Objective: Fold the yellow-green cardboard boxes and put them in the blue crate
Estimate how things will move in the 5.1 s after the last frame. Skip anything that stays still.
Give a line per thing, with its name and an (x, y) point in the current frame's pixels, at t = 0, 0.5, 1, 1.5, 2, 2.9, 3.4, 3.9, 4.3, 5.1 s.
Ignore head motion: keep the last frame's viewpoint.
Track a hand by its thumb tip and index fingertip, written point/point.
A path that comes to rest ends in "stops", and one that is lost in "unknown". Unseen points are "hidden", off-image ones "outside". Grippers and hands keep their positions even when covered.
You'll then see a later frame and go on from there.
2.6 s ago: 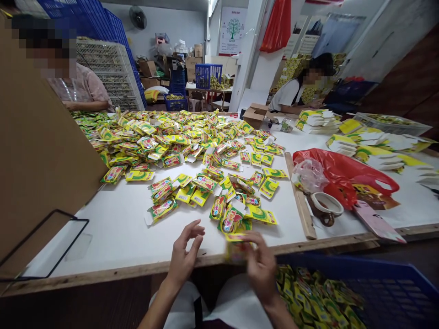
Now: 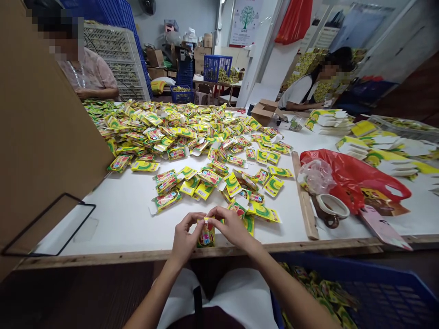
yellow-green cardboard box: (206, 233) (207, 232) (297, 256) hidden hidden hidden hidden hidden hidden hidden
yellow-green cardboard box: (236, 216) (236, 216) (236, 216) (234, 219) (209, 230) (207, 229) (257, 238) hidden hidden hidden
yellow-green cardboard box: (237, 208) (237, 208) (237, 208) (237, 208) (237, 208) (237, 208) (237, 208) (246, 197) (216, 221) (216, 230)
left hand: (204, 221)/(205, 220) (203, 220)/(205, 219) (206, 221)/(207, 216) (225, 220)/(222, 203) (204, 227)/(203, 216) (203, 215)/(204, 216) (197, 221)/(198, 212) (205, 227)/(208, 223) (209, 229)/(208, 215) (207, 221)/(210, 217)
right hand: (209, 218)/(206, 220) (211, 219)/(209, 220) (290, 236)/(286, 236) (240, 225)/(241, 216) (216, 220)/(212, 218) (210, 215)/(207, 215) (257, 227)/(252, 227) (234, 223)/(231, 208) (218, 232)/(217, 215) (218, 218)/(214, 215)

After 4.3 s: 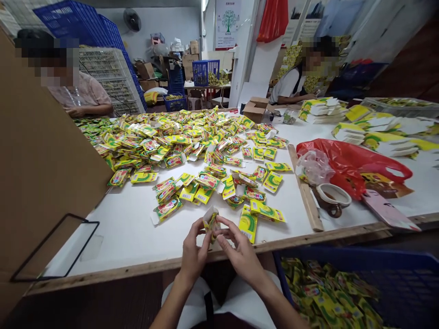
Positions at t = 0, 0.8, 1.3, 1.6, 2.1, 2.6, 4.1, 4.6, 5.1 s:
yellow-green cardboard box: (211, 225) (214, 235) (213, 234) (215, 235) hidden hidden hidden hidden hidden
yellow-green cardboard box: (267, 211) (267, 211) (267, 211) (267, 211) (265, 209) (217, 231) (212, 236) hidden hidden
yellow-green cardboard box: (248, 224) (248, 224) (248, 224) (248, 224) (248, 224) (248, 224) (248, 224) (253, 217) (227, 225)
left hand: (211, 233)/(209, 219) (208, 225)/(210, 221) (209, 222)/(211, 220) (208, 229)/(210, 223) (211, 229)/(212, 226) (211, 234)/(209, 220) (199, 228)/(201, 222) (257, 231)/(249, 219) (216, 225)/(210, 213)
right hand: (218, 235)/(217, 218) (218, 221)/(215, 218) (217, 219)/(215, 220) (222, 224)/(218, 224) (281, 222)/(276, 211) (218, 225)/(219, 215) (222, 222)/(218, 223) (266, 230)/(259, 227) (224, 219)/(229, 209)

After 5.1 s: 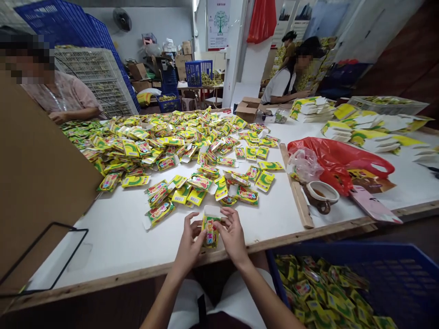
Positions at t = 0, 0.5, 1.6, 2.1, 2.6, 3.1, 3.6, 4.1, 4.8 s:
yellow-green cardboard box: (211, 230) (192, 238) (240, 236) hidden hidden hidden hidden hidden hidden
yellow-green cardboard box: (160, 213) (160, 213) (158, 209) (162, 212) (206, 230) (208, 237) (208, 237) (209, 236) hidden
left hand: (207, 228)/(201, 216) (193, 229)/(191, 223) (168, 221)/(163, 216) (155, 223)/(155, 223) (196, 226)/(195, 219) (205, 231)/(206, 218) (205, 225)/(204, 217) (208, 224)/(211, 222) (206, 230)/(208, 226)
right hand: (216, 222)/(221, 210) (202, 222)/(197, 217) (249, 224)/(246, 224) (239, 231)/(236, 233) (209, 224)/(215, 217) (213, 229)/(213, 217) (214, 221)/(212, 218) (214, 219)/(212, 222) (265, 227)/(259, 228)

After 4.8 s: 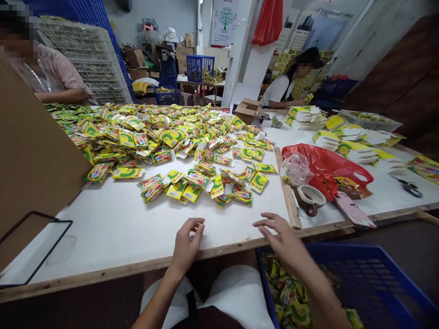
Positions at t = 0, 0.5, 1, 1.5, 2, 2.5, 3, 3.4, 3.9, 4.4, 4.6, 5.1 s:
yellow-green cardboard box: (222, 199) (218, 194) (219, 194) (202, 233) (202, 234) (203, 233) (203, 234) (204, 233) hidden hidden hidden hidden
yellow-green cardboard box: hidden hidden hidden (221, 195) (221, 195) (221, 195) (221, 195) (221, 195) (221, 196) (211, 226) (206, 228) (208, 233)
left hand: (201, 226)/(204, 223) (198, 226)/(201, 223) (199, 228)/(194, 214) (202, 227)/(201, 216) (198, 221)/(199, 213) (201, 220)/(202, 219) (199, 219)/(201, 219) (198, 226)/(199, 217) (201, 225)/(202, 222) (202, 223)/(198, 213) (201, 225)/(201, 217) (202, 223)/(204, 218)
right hand: (259, 226)/(253, 226) (221, 196)/(217, 197) (225, 192)/(220, 193) (211, 224)/(212, 215) (207, 217)/(203, 211) (205, 217)/(203, 218) (204, 215)/(204, 219) (211, 221)/(209, 222) (228, 205)/(229, 205) (210, 234)/(217, 218) (213, 225)/(212, 216) (213, 219)/(212, 221)

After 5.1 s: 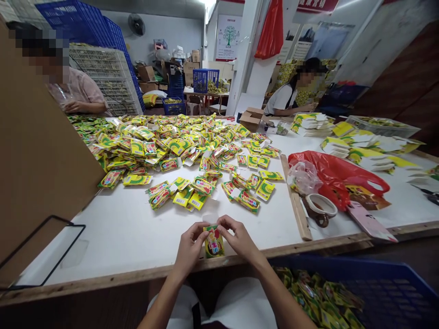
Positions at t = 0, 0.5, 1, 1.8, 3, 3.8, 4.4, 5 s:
yellow-green cardboard box: (213, 241) (204, 243) (204, 241) hidden hidden hidden hidden hidden
yellow-green cardboard box: (203, 186) (203, 186) (203, 186) (203, 186) (205, 242) (205, 244) hidden hidden
yellow-green cardboard box: hidden hidden hidden hidden (202, 187) (202, 187) (202, 187) (197, 229)
left hand: (207, 231)/(209, 226) (202, 230)/(202, 228) (201, 226)/(203, 225) (197, 229)/(197, 226) (201, 234)/(201, 227) (201, 235)/(203, 231) (202, 234)/(203, 233) (195, 229)/(187, 217)
right hand: (218, 228)/(217, 229) (208, 229)/(205, 228) (208, 224)/(206, 227) (217, 212)/(220, 201) (212, 227)/(210, 221) (207, 231)/(205, 230) (237, 212)/(238, 206) (203, 240)/(206, 220)

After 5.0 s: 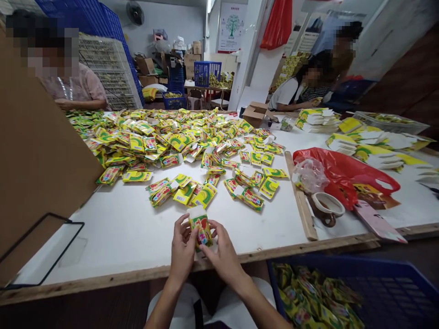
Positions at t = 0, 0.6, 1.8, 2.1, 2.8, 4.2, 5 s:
yellow-green cardboard box: (201, 229) (207, 243) (207, 240) (298, 272) hidden hidden hidden
yellow-green cardboard box: (204, 196) (204, 196) (204, 196) (208, 193) (219, 230) (218, 244) hidden
yellow-green cardboard box: (184, 194) (184, 194) (184, 194) (184, 194) (184, 194) (184, 194) (221, 214)
yellow-green cardboard box: (180, 182) (180, 182) (180, 182) (180, 182) (180, 182) (180, 182) (216, 196)
yellow-green cardboard box: (161, 196) (161, 196) (161, 196) (161, 196) (161, 196) (161, 196) (191, 212)
yellow-green cardboard box: (158, 186) (158, 186) (158, 186) (158, 186) (158, 186) (158, 186) (180, 208)
yellow-green cardboard box: hidden hidden hidden hidden (196, 202) (196, 202) (228, 225)
left hand: (198, 228)/(190, 216) (201, 235)/(201, 226) (203, 228)/(206, 226) (212, 210)/(208, 196) (213, 230)/(207, 213) (212, 232)/(215, 233) (206, 198)/(198, 188)
right hand: (206, 240)/(210, 219) (213, 227)/(210, 223) (211, 228)/(209, 228) (285, 247)/(287, 253) (222, 228)/(225, 218) (217, 232)/(213, 231) (253, 237)/(247, 235)

